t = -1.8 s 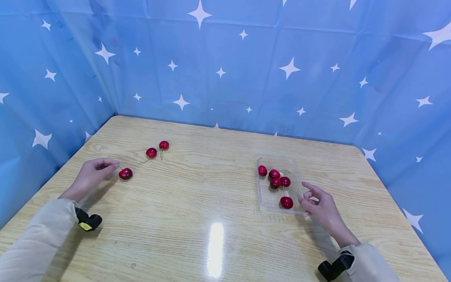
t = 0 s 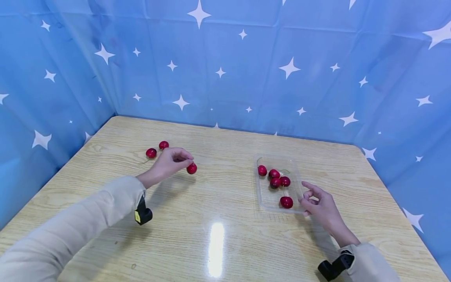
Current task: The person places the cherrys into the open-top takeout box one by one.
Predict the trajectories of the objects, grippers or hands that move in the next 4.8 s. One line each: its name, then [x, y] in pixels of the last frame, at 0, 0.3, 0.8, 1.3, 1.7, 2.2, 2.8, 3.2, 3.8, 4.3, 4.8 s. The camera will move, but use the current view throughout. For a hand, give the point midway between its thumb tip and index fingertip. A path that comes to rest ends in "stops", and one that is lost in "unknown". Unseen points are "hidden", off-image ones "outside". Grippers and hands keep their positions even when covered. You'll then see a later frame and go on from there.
red cherry: [192, 168] [206, 171] [234, 165] [255, 163] [261, 169] [269, 181] [275, 190] [276, 190] [281, 191] stops
left hand: [197, 160] [212, 163] [242, 157] [265, 155] [274, 162] [282, 173] [286, 180] [286, 179] [292, 175] [290, 167] [276, 160]

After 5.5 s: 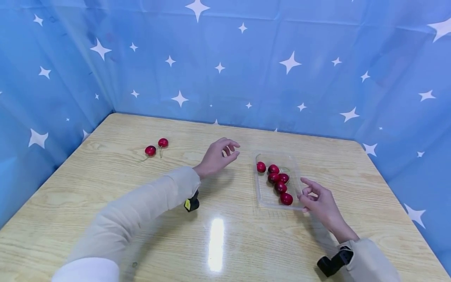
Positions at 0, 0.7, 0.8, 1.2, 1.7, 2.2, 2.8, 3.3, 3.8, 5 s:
left hand: [245, 150] [203, 159] [196, 157] [172, 150] [152, 146] [151, 154] [148, 160] [149, 163] [148, 162] [145, 154]

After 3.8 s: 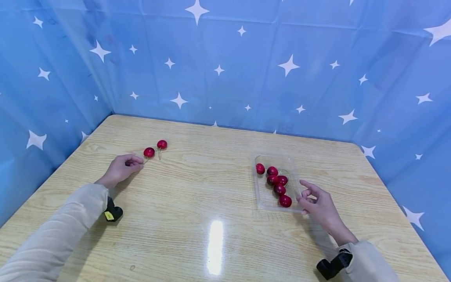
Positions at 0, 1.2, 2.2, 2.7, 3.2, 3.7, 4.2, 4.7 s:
red cherry: [149, 153] [149, 154] [158, 160] [176, 161] [208, 157] [231, 159] [254, 172] [270, 178]
left hand: [147, 164] [144, 156] [161, 149] [180, 150] [213, 147] [241, 149] [267, 162] [285, 169]

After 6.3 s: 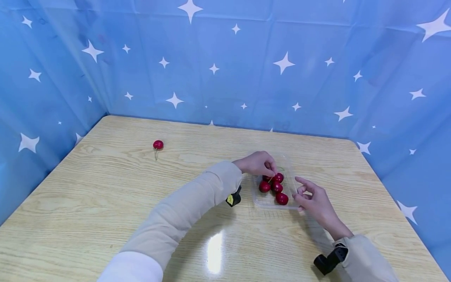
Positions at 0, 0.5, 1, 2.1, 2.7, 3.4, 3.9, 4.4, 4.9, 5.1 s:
left hand: [281, 175] [280, 172] [280, 166] [205, 147] [171, 137] [164, 147] [163, 152] stops

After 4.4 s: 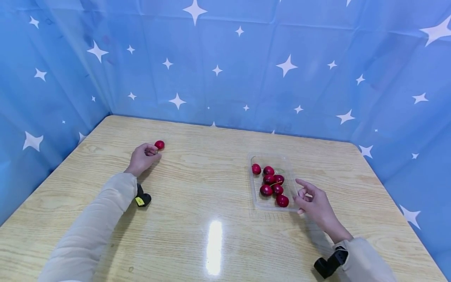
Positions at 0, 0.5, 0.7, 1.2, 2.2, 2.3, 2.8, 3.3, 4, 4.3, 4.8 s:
red cherry: [159, 145] [160, 144] [160, 144] [162, 145] [170, 146] [170, 146] [178, 152] [192, 156] [224, 171] [245, 177] [268, 187]
left hand: [163, 153] [162, 153] [162, 153] [161, 153] [167, 146] [168, 145] [178, 144] [194, 149] [228, 163] [251, 169] [277, 179]

